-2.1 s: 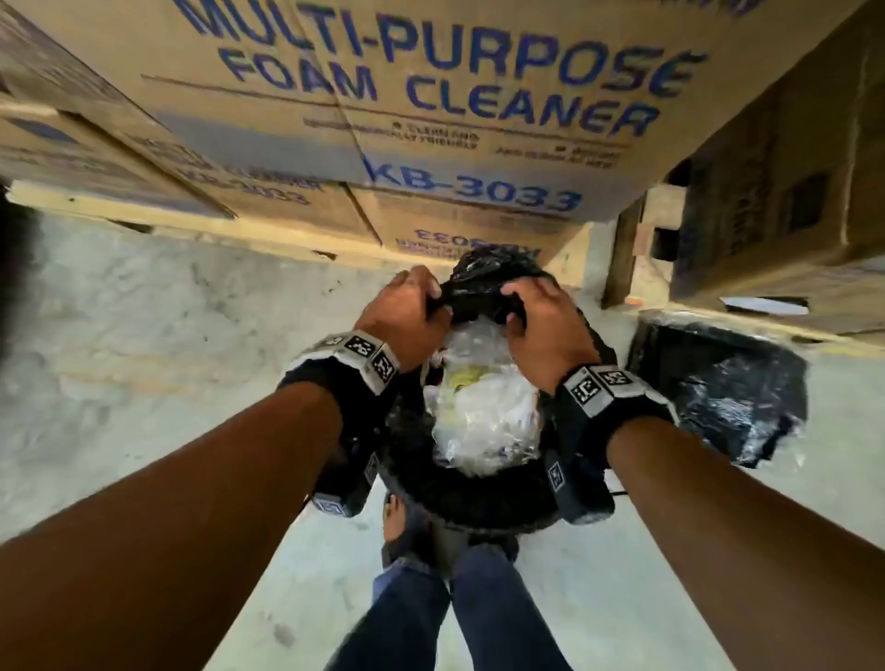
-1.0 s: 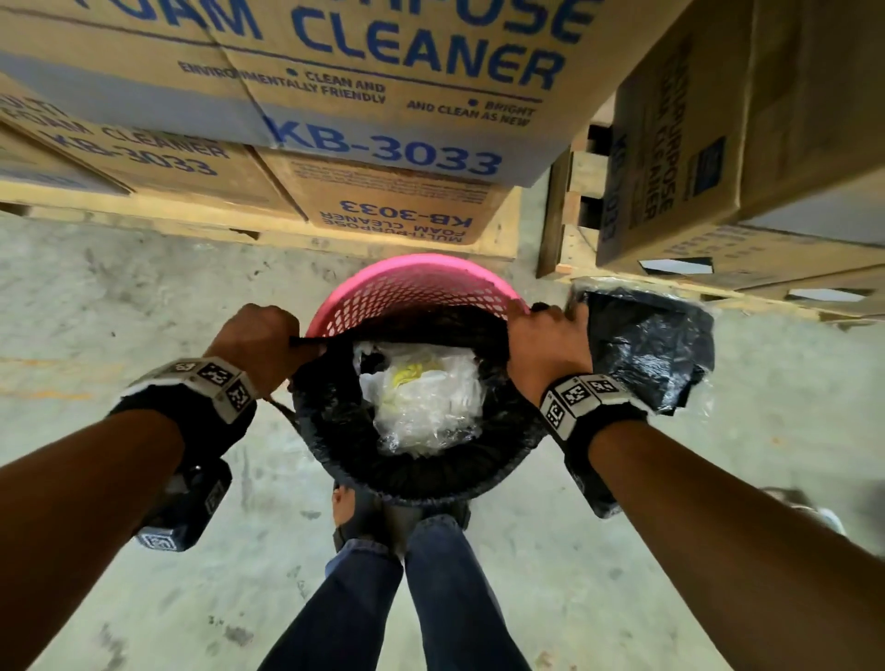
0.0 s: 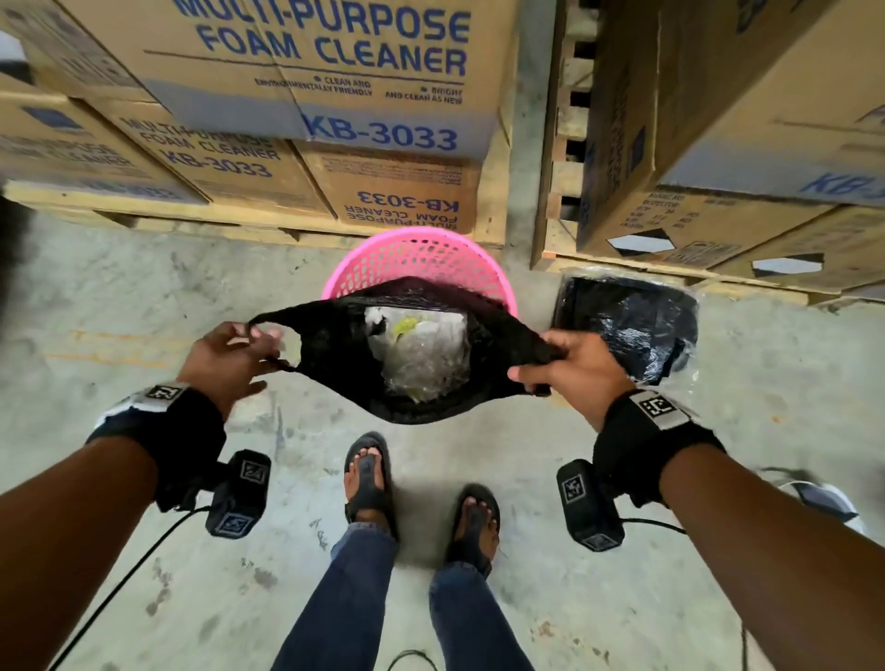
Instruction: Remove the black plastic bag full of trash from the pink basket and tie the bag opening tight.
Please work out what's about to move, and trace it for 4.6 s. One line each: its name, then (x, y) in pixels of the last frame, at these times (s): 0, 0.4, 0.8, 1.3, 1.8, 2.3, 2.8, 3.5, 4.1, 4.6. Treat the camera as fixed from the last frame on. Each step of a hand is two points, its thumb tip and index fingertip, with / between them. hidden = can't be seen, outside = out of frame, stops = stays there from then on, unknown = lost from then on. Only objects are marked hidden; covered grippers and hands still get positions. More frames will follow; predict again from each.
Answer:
black plastic bag full of trash: (415, 351) (423, 360) (423, 352) (414, 303) (404, 299) (396, 300) (401, 318) (402, 314) (414, 296) (382, 305)
left hand: (279, 334)/(260, 341) (316, 344)/(303, 354) (304, 335)/(298, 345) (350, 236)/(353, 237) (380, 242)/(385, 203) (388, 261)/(364, 244) (380, 255)/(406, 233) (337, 265)/(348, 271) (268, 207)/(273, 219) (388, 206)/(383, 185)
right hand: (511, 377)/(521, 365) (528, 341)/(530, 343) (535, 306)/(532, 323) (493, 207)/(476, 195) (419, 234)/(431, 222) (396, 214)/(390, 224) (396, 259)/(390, 243) (488, 277)/(473, 297) (602, 254)/(586, 279) (442, 211)/(443, 188)

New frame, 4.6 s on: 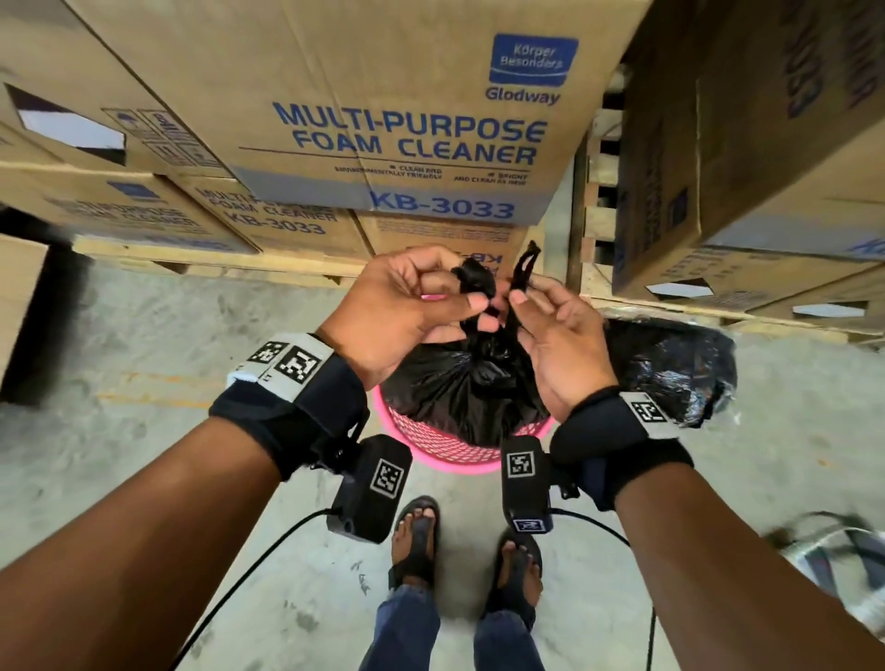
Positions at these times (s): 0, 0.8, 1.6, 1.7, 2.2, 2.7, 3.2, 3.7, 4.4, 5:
black plastic bag full of trash: (467, 387) (461, 369) (501, 368) (502, 368) (494, 383) (492, 387) (506, 388) (499, 386) (491, 387) (480, 365)
left hand: (483, 305)/(478, 285) (406, 329)/(393, 311) (497, 307)/(506, 302) (488, 309)/(487, 303) (489, 326)/(492, 323) (485, 330)/(495, 322) (497, 312)/(511, 323) (497, 330)/(503, 330) (486, 340)/(501, 332) (405, 327)/(410, 331)
right hand: (517, 294)/(519, 273) (478, 310)/(480, 310) (522, 256)/(518, 265) (553, 244)/(548, 254) (512, 314)/(499, 308) (499, 323)/(496, 329) (532, 324)/(511, 317) (528, 339)/(509, 324) (524, 345)/(504, 339) (549, 355)/(559, 363)

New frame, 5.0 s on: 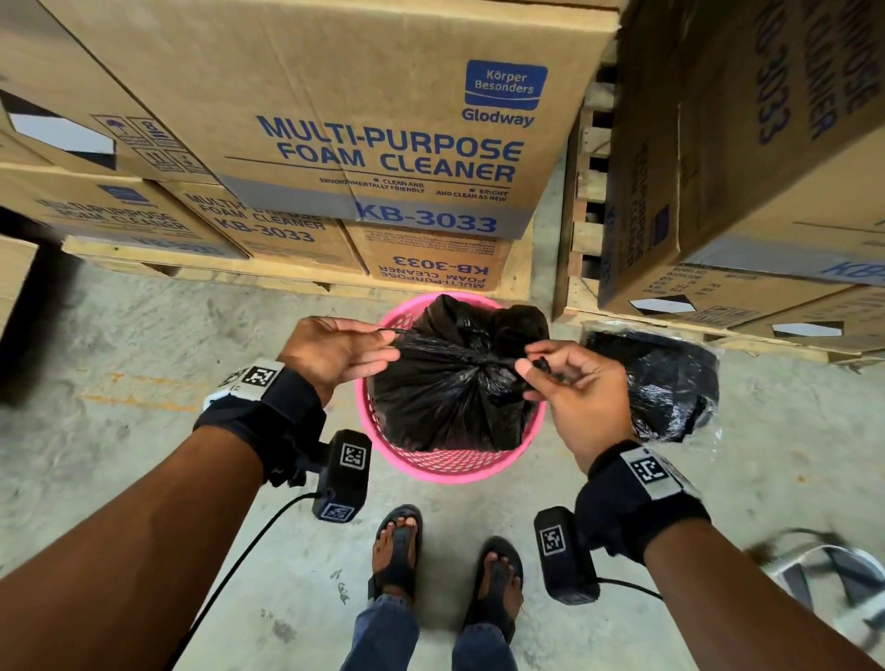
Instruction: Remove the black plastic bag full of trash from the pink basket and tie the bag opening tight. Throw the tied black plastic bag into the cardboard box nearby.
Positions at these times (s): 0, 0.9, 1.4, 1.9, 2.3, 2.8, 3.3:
black plastic bag full of trash: (456, 376) (406, 391) (411, 397) outside hidden hidden hidden
left hand: (383, 338)/(389, 341) (365, 328)/(370, 319) (309, 387)/(289, 350) unknown
right hand: (524, 368)/(533, 376) (424, 382)/(425, 350) (424, 366)/(439, 354) unknown

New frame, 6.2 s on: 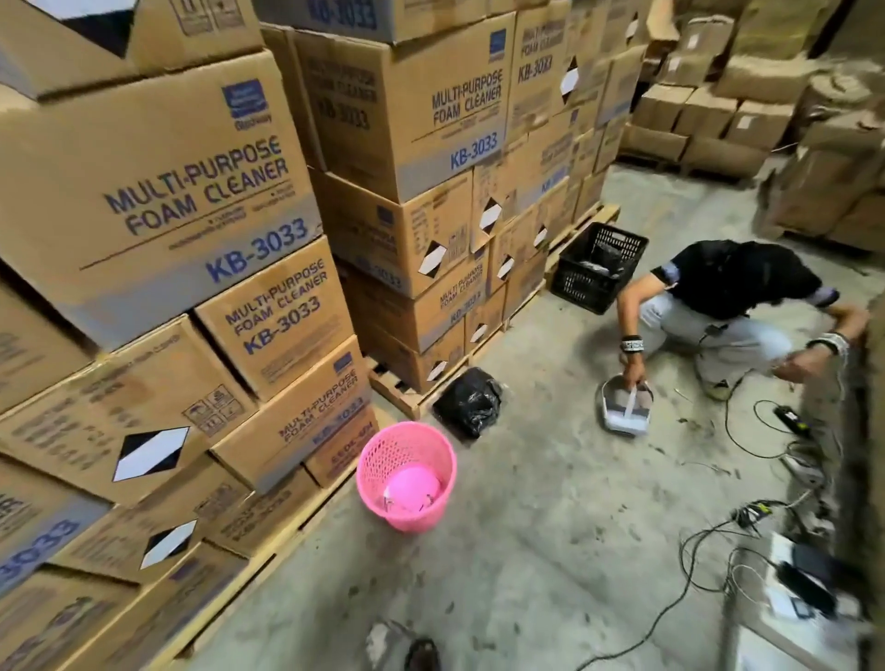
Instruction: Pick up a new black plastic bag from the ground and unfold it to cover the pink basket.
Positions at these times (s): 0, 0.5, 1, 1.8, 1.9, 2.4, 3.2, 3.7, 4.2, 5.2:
new empty black plastic bag: (467, 404) (467, 404) (467, 404) (466, 408) (466, 409) (465, 413) (415, 454) (405, 453) (397, 452) (389, 466)

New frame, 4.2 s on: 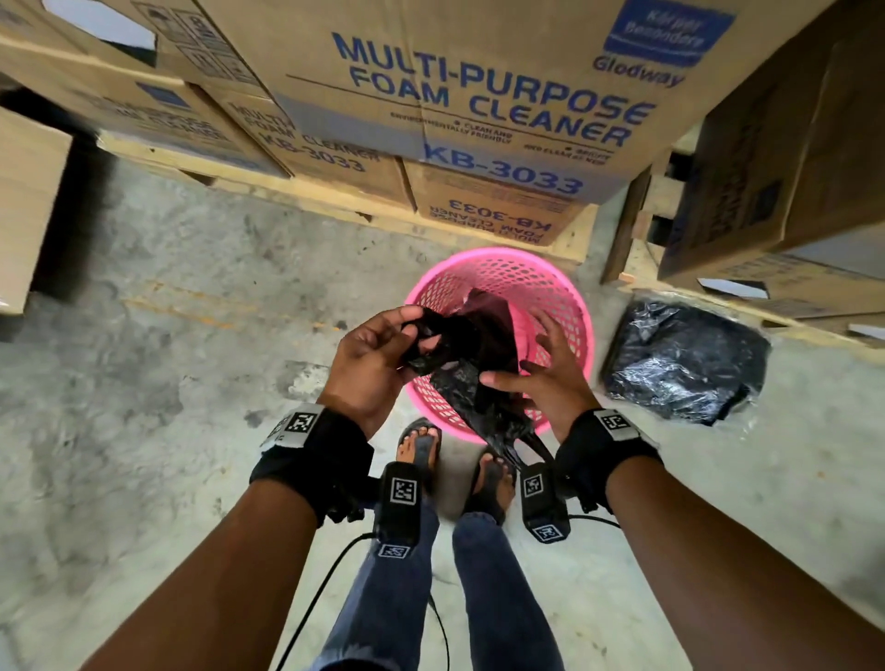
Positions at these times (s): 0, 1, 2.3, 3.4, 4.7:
new empty black plastic bag: (477, 362) (449, 351) (488, 369) (501, 324) (502, 300)
left hand: (414, 333)/(423, 314) (365, 301)/(359, 275) (354, 376)/(421, 352) (392, 324)/(430, 270) (413, 329)/(396, 276)
right hand: (483, 380)/(526, 310) (501, 384)/(494, 372) (587, 384)/(557, 356) (624, 345)/(599, 282) (614, 360)/(620, 337)

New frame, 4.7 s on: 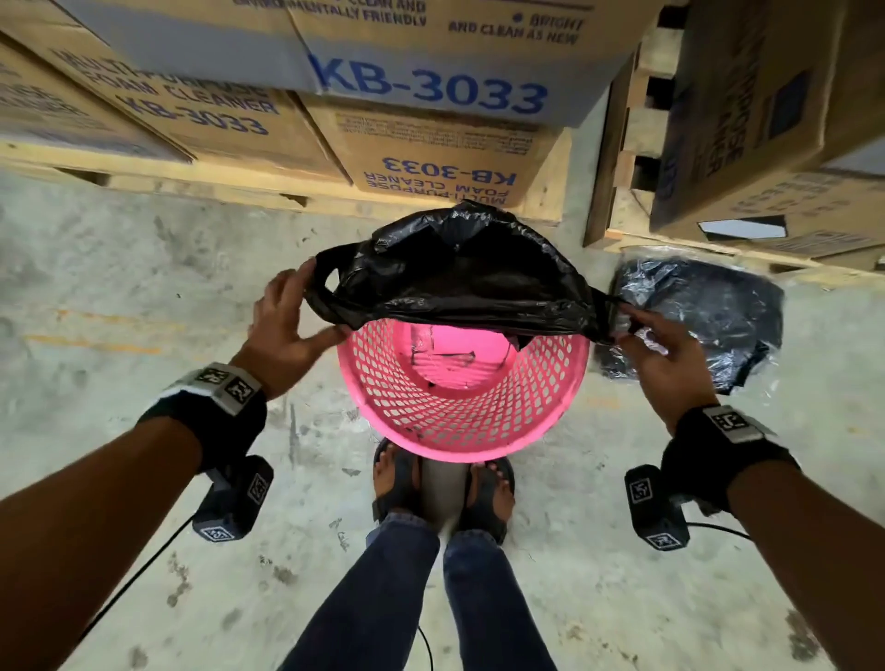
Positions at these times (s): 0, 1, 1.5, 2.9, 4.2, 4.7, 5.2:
new empty black plastic bag: (463, 277) (468, 322) (462, 336) (464, 334) (464, 340) stops
left hand: (348, 329)/(319, 262) (386, 444)/(382, 409) (375, 454)/(364, 439) (342, 506)/(388, 456) (337, 379)/(362, 369) (333, 351)/(334, 350) (338, 307)/(345, 309)
right hand: (617, 336)/(619, 305) (541, 443)/(525, 428) (541, 485)/(532, 474) (577, 405)/(570, 412) (586, 367)/(586, 364) (599, 341)/(586, 352) (584, 332)/(585, 325)

